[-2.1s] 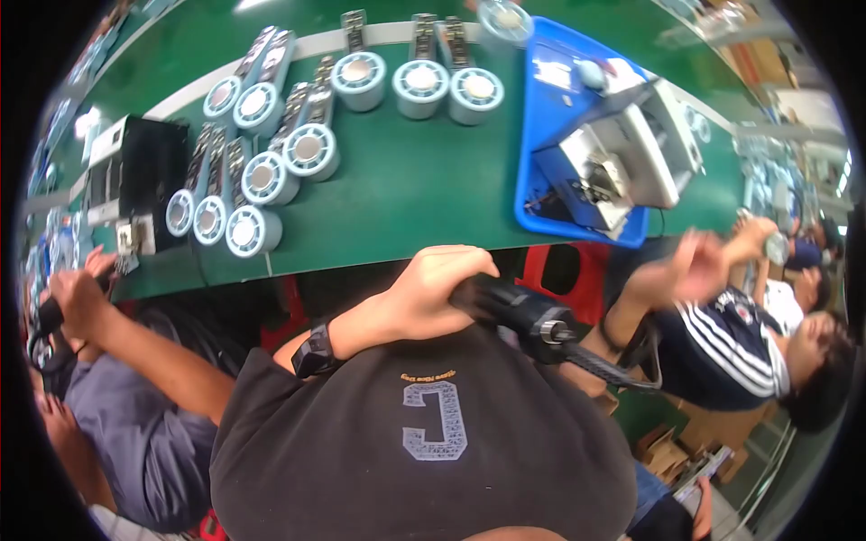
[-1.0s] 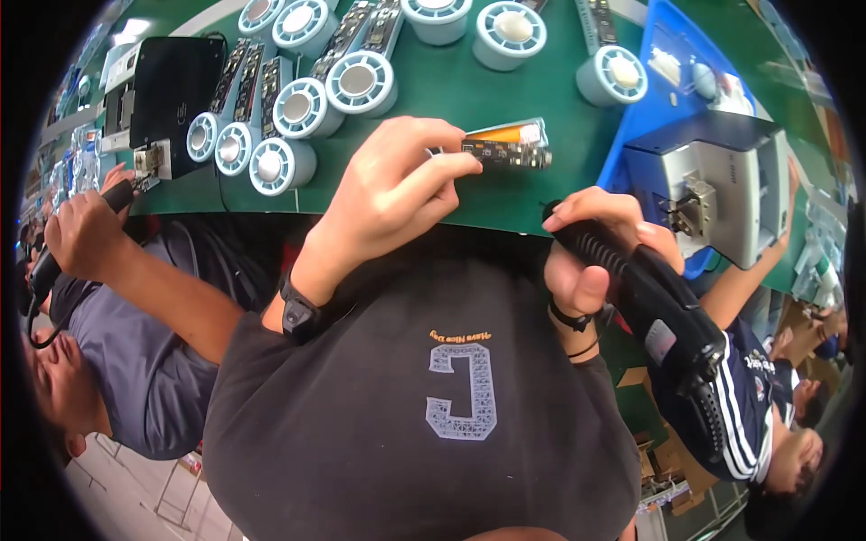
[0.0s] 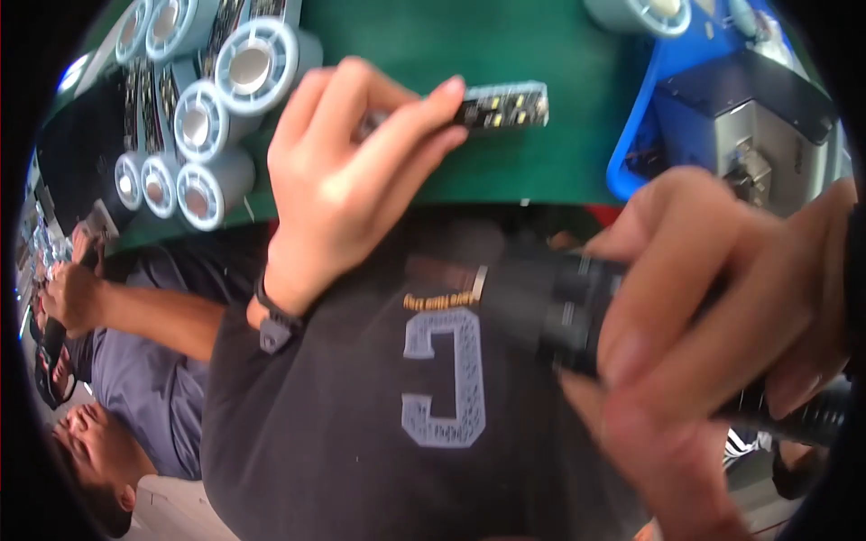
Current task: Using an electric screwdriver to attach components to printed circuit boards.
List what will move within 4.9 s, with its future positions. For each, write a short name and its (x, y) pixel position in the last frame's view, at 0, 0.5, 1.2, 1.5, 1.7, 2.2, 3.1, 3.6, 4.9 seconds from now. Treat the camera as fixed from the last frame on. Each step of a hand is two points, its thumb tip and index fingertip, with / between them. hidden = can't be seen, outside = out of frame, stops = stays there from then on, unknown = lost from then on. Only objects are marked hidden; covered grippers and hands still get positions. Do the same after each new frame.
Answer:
black electric screwdriver: (636, 331) (659, 404) (795, 329) (789, 313) (787, 300) (722, 300) (715, 258) (752, 344) (705, 324)
light blue handheld fan with exposed circuit board: (433, 111) (444, 132) (459, 131) (463, 131) (466, 137) (472, 144) (473, 141) (477, 135) (474, 144)
left hand: (434, 134)/(456, 90) (432, 149)/(456, 108) (448, 148)/(469, 123) (452, 148)/(474, 121) (465, 152)/(487, 125) (482, 159)/(501, 133) (481, 158)/(499, 132) (467, 158)/(494, 131) (479, 157)/(497, 131)
right hand: (709, 484)/(750, 456) (704, 470)/(722, 443) (826, 374)/(810, 341) (825, 347)/(797, 321) (833, 346)/(811, 322) (769, 383)/(783, 353) (772, 292)/(799, 258) (782, 431)/(794, 388) (754, 388)/(793, 346)

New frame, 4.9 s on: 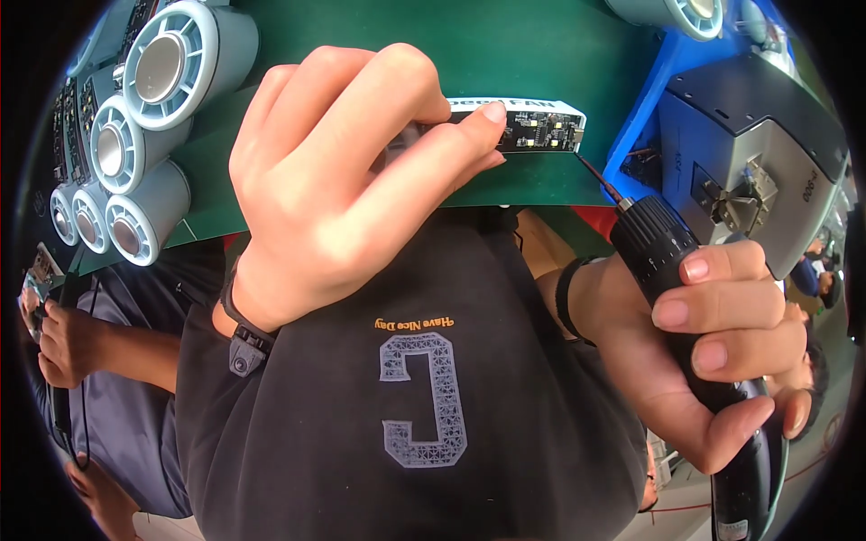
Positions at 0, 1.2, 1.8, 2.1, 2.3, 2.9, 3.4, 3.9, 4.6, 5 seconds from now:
black electric screwdriver: (717, 358) (710, 343) (720, 332) (706, 392) (703, 364) (719, 361) (711, 356) (718, 343) (756, 401) (788, 370)
light blue handheld fan with exposed circuit board: (453, 128) (453, 132) (448, 124) (446, 131) (449, 124) (453, 127) (457, 129) (461, 130) (452, 128) (473, 121)
right hand: (760, 429)/(800, 392) (748, 416)/(786, 398) (763, 395)/(822, 361) (697, 495)/(802, 408) (673, 496)/(787, 435) (693, 495)/(804, 435) (661, 506)/(792, 418) (695, 493)/(822, 350) (703, 506)/(782, 463) unknown

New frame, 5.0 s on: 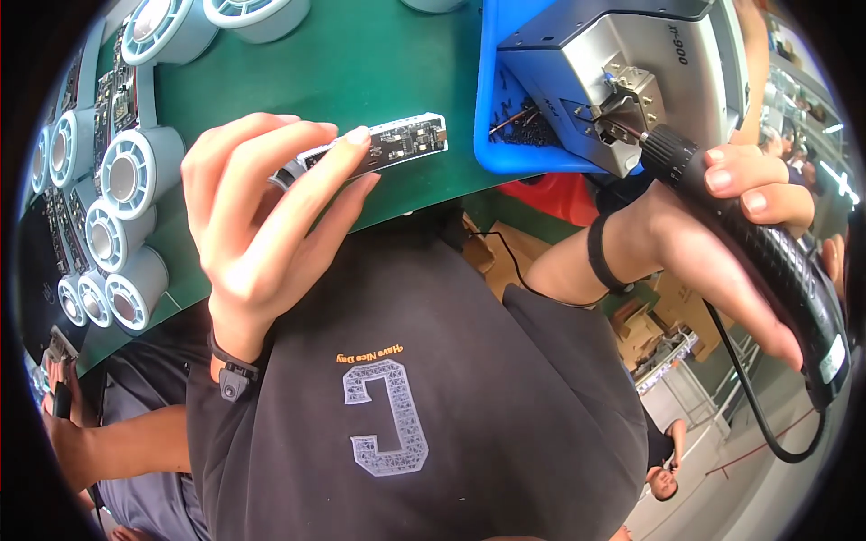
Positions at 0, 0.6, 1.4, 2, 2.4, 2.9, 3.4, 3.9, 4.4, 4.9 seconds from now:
black electric screwdriver: (765, 250) (590, 329) (497, 325) (718, 58) (749, 306) (746, 255) (714, 298) (657, 307) (568, 317) (559, 317)
light blue handheld fan with exposed circuit board: (332, 156) (333, 170) (283, 193) (232, 139) (312, 161) (320, 168) (340, 168) (345, 168) stops
left hand: (347, 168)/(358, 138) (352, 172)/(299, 112) (315, 192)/(269, 139) (282, 128)/(246, 92) (334, 166)/(291, 127) (344, 169)/(303, 129) (358, 171)/(316, 121) (371, 184)/(344, 135) (364, 183)/(343, 135) (362, 180)/(344, 138)
right hand: (778, 395)/(833, 228) (621, 526)/(707, 497) (352, 381)/(235, 232) (694, 301)/outside (737, 406)/(786, 266) (754, 388)/(809, 241) (740, 419)/(813, 272) unknown

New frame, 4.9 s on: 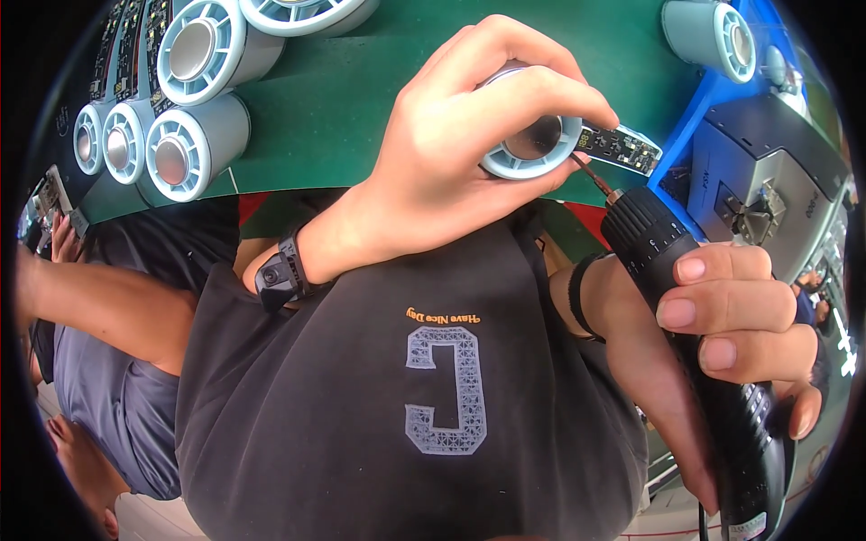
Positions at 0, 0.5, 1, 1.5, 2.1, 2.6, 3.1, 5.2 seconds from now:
black electric screwdriver: (710, 358) (702, 360) (693, 391) (735, 383) (768, 373) (804, 332) (764, 324) (795, 332)
light blue handheld fan with exposed circuit board: (568, 138) (568, 142) (571, 136) (505, 8) (480, 1) stops
light blue handheld fan with exposed circuit board: (708, 35) (708, 35) (708, 35) (708, 35) (632, 61) (543, 131) stops
left hand: (558, 153)/(600, 116) (557, 147)/(598, 118) (558, 139)/(599, 109) (605, 58)/(690, 50) (619, 116)/(683, 111) (534, 158)/(577, 146) (543, 148)/(577, 135) (539, 145)/(586, 130)
right hand: (672, 512)/(791, 425) (650, 526)/(781, 445) (629, 531)/(779, 446) (708, 471)/(797, 403) (728, 465)/(805, 397) (781, 439)/(839, 337) (734, 459)/(829, 334) (761, 459)/(827, 359)

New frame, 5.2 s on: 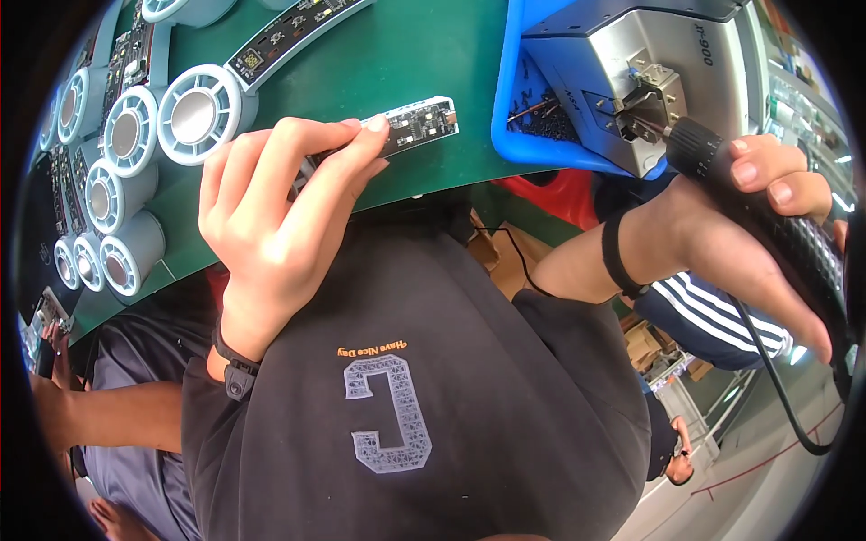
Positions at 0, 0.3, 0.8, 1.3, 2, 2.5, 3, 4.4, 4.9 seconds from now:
black electric screwdriver: (771, 223) (708, 308) (659, 260) (643, 270) (777, 250) (656, 329) (550, 317) (581, 391) (574, 332)
light blue handheld fan with exposed circuit board: (355, 146) (351, 148) (344, 150) (343, 153) (359, 173) (340, 183) (324, 185) (320, 189) (331, 184)
left hand: (364, 155)/(378, 124) (371, 157)/(387, 122) (372, 154)/(382, 122) (371, 157)/(383, 125) (375, 161)/(391, 133) (391, 169)/(350, 118) (393, 171)/(362, 132) (400, 229)/(382, 199) (392, 176)/(359, 109)
right hand: (781, 402)/(829, 238) (703, 463)/(787, 335) (686, 446)/(767, 246) (688, 441)/(769, 247) (784, 407)/(831, 227) (696, 480)/(794, 353) (584, 528)/(660, 438) outside/(711, 520) (610, 531)/(722, 463)

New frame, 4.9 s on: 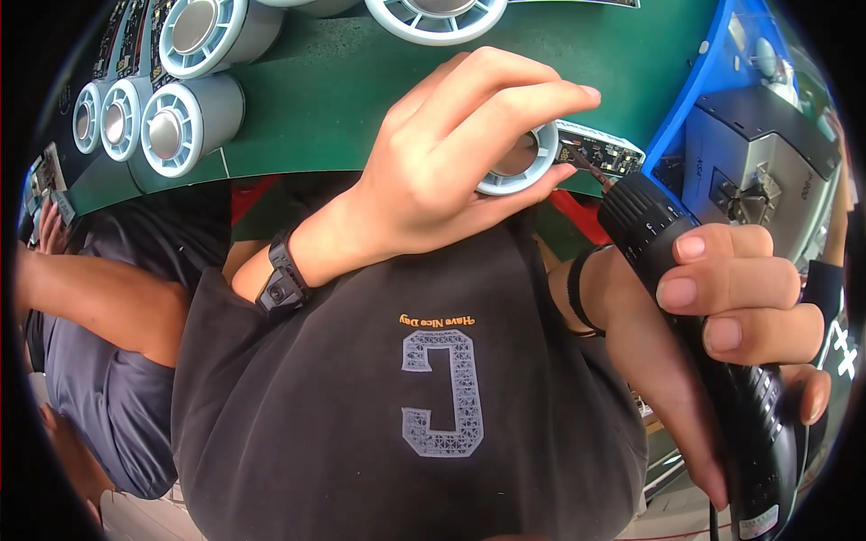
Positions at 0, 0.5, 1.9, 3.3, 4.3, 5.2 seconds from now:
black electric screwdriver: (710, 352) (721, 343) (793, 339) (675, 377) (716, 375) (798, 332)
light blue handheld fan with exposed circuit board: (551, 150) (542, 146) (578, 158) (551, 150) (457, 43) (457, 43)
light blue handheld fan with exposed circuit board: hidden hidden hidden hidden outside (545, 175)
left hand: (548, 161)/(587, 95) (544, 159)/(586, 111) (543, 156)/(578, 111) (549, 162)/(585, 130) outside (487, 196)/(562, 190)
right hand: (675, 515)/(813, 408) (667, 521)/(825, 386) (771, 448)/(838, 336) (615, 528)/(769, 434) (679, 432)/(773, 358) (768, 425)/(841, 324)

